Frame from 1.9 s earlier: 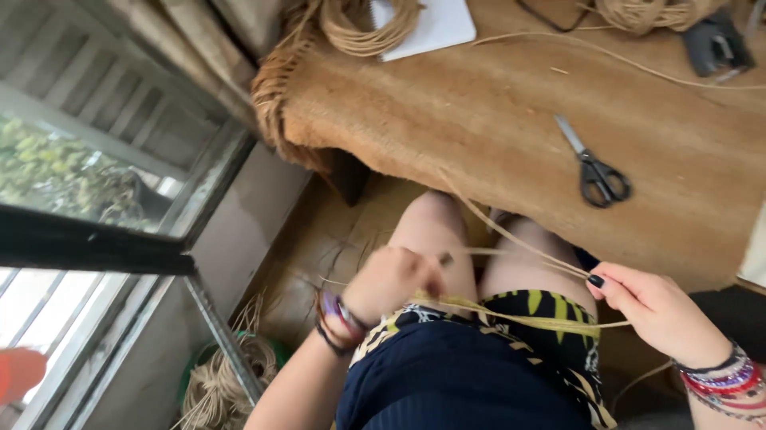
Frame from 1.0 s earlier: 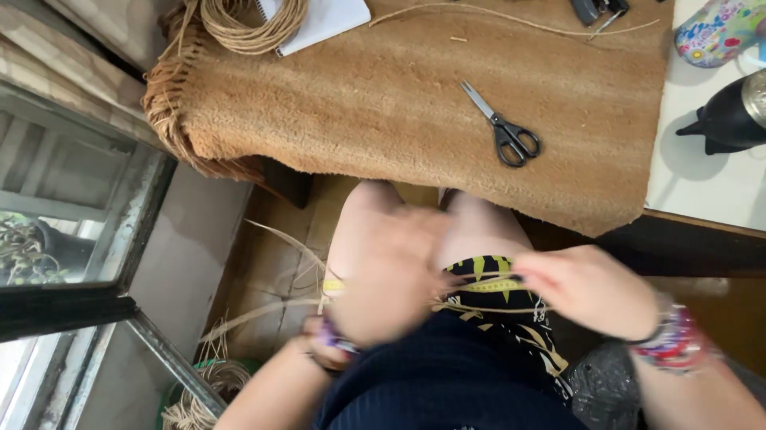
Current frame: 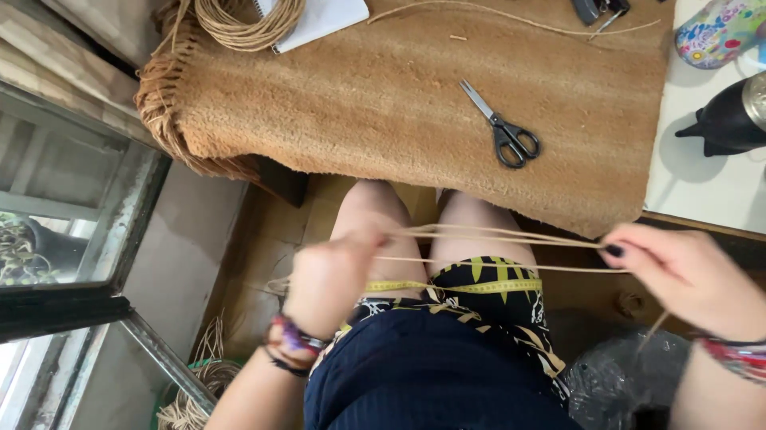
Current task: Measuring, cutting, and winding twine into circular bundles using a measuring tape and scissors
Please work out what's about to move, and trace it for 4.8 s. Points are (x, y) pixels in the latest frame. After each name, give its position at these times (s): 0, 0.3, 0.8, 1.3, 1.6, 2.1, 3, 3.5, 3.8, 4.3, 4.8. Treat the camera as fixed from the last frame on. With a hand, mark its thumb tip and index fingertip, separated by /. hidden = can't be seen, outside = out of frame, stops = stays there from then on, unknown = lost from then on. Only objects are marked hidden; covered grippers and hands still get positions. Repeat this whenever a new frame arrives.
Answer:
long tan twine strands: (479, 233) (471, 229) (473, 228) (473, 260) (435, 218) (411, 251) (218, 263) (206, 256) (164, 264) (235, 263) (242, 235)
left hand: (359, 257)/(379, 242) (350, 240)/(359, 221) (329, 245)/(332, 242) (448, 272)/(443, 266) (333, 233)/(331, 230) (356, 269)/(369, 260) (135, 327)/(139, 335) (107, 312)/(113, 308) (94, 329)/(101, 327) (201, 283)/(206, 287) (183, 298)/(171, 295)
right hand: (612, 258)/(595, 255) (598, 261)/(586, 253) (631, 239)/(620, 235) (522, 265)/(514, 259) (556, 242)/(546, 238) (471, 247)/(448, 240) (277, 200)/(248, 196) (316, 235)/(300, 235) (309, 214)/(284, 211) (274, 243)/(265, 247) (329, 205)/(324, 207)

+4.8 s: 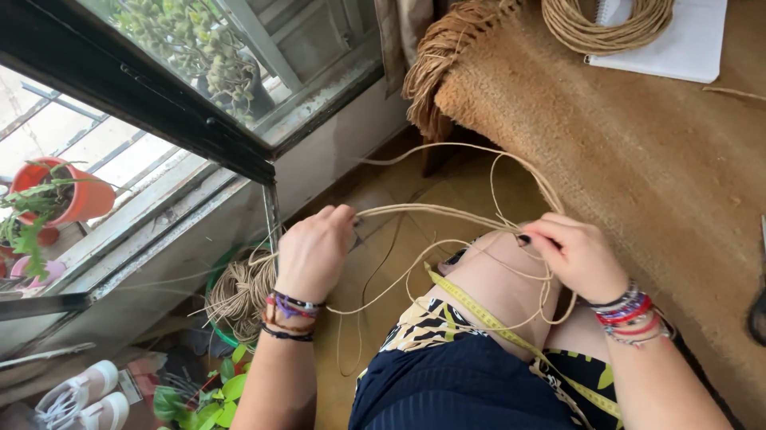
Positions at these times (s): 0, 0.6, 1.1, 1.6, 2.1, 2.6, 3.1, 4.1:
long tan twine strands: (437, 210) (385, 195) (417, 236) (457, 244) (485, 213) (504, 242) (487, 228) (470, 248)
left hand: (358, 228)/(353, 220) (311, 204)/(312, 208) (394, 241)/(390, 250) (399, 227)/(408, 201) (363, 201)/(362, 209) (474, 254)/(468, 259) (447, 243)/(443, 251) (451, 240)/(446, 246)
right hand: (528, 237)/(518, 234) (490, 244)/(493, 199) (443, 234)/(432, 230) (563, 263)/(552, 259) (640, 272)/(627, 262) (547, 253)/(539, 235) (515, 245)/(513, 213) (495, 253)/(492, 215)

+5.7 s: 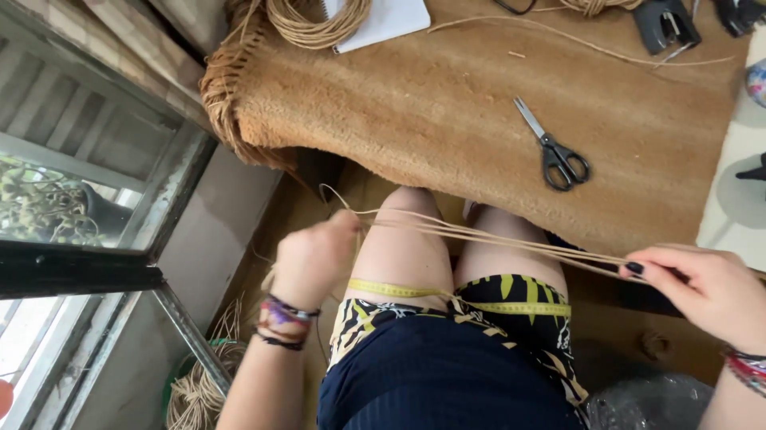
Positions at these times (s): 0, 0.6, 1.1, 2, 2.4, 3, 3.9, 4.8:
long tan twine strands: (485, 236) (501, 237) (515, 283) (500, 264) (482, 267) (470, 264) (486, 258) (469, 231)
left hand: (366, 240)/(358, 230) (391, 251)/(394, 245) (516, 316)/(514, 272) (450, 271)/(458, 269) (430, 272)/(435, 269) (408, 261)/(410, 260) (422, 273)/(432, 266) (364, 232)/(364, 213)
right hand: (640, 266)/(622, 263) (630, 270)/(619, 265) (522, 293)/(521, 294) (551, 272)/(543, 268) (552, 273)/(516, 269) (549, 282)/(528, 276) (541, 276)/(532, 272) (584, 266)/(574, 264)

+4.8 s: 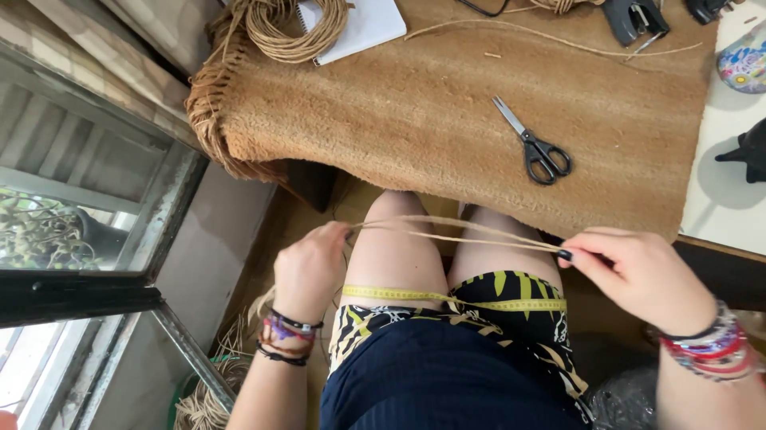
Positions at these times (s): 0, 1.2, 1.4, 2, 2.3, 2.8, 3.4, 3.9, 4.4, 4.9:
long tan twine strands: (455, 231) (488, 257) (492, 226) (412, 185) (443, 219) (461, 257) (443, 226) (441, 206) (438, 210) (480, 256)
black-handled scissors: (533, 143) (533, 143) (533, 143) (520, 198) (480, 233) (482, 251) (536, 154) stops
left hand: (353, 239)/(352, 220) (479, 264)/(480, 258) (473, 236)/(476, 234) (398, 197)/(406, 210) (424, 227)/(424, 242) (438, 261)/(446, 289) (427, 231)/(439, 258) (436, 208)/(450, 190) (408, 173)/(428, 183) (485, 271)/(478, 243)
right hand: (569, 257)/(559, 256) (510, 251)/(499, 252) (518, 213)/(504, 203) (526, 237)/(518, 201) (486, 280)/(468, 259) (487, 286)/(472, 280) (510, 200)/(492, 198) (460, 234)/(453, 246) (472, 243)/(473, 276) (493, 258)/(481, 260)

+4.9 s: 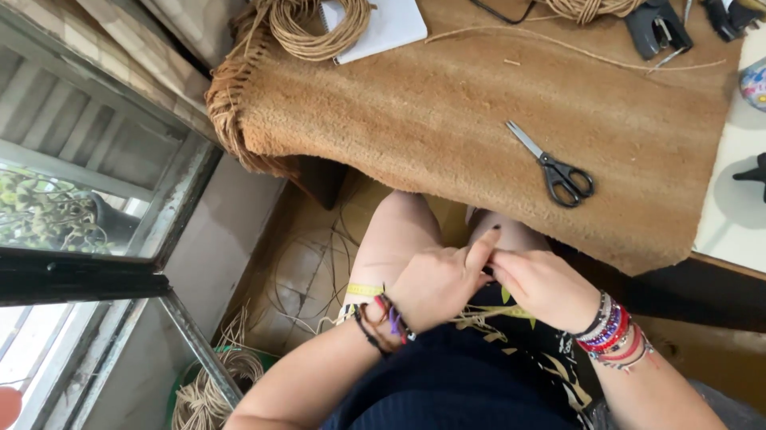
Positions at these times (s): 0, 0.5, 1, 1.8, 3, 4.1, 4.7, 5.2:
long tan twine strands: (486, 265) (489, 240) (516, 275) (520, 290) (482, 237) (521, 275) (432, 278) (474, 232)
left hand: (491, 281)/(486, 252) (371, 228)/(365, 221) (479, 280)/(478, 277) (500, 289)/(492, 278) (393, 227)/(405, 200) (491, 283)/(502, 273) (536, 310)/(538, 268) (357, 191)/(349, 198)
right hand: (499, 268)/(487, 269) (629, 284)/(628, 299) (559, 298)/(548, 298) (552, 299)/(548, 303) (606, 306)/(600, 310) (574, 305)/(568, 305) (554, 302)/(540, 287) (626, 306)/(623, 318)

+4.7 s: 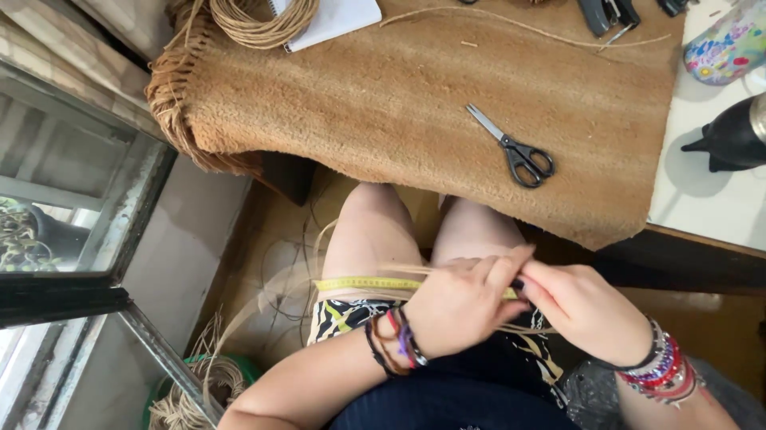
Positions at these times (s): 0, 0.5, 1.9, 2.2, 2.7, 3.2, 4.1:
long tan twine strands: (407, 270) (447, 219) (233, 224) (262, 236) (310, 218) (368, 194) (429, 178)
yellow measuring tape: (389, 284) (389, 284) (389, 284) (389, 284) (409, 266) (407, 246) (481, 140)
left hand: (513, 295)/(513, 252) (324, 184)/(316, 192) (229, 262)/(228, 255) (258, 275)/(253, 276) (303, 257)/(303, 260) (371, 220)/(378, 216) (446, 207)/(446, 222)
right hand: (530, 284)/(516, 270) (598, 283)/(596, 294) (216, 190)/(222, 188) (277, 211)/(269, 203) (414, 281)/(409, 262) (425, 244)/(443, 248) (529, 114)/(530, 129)

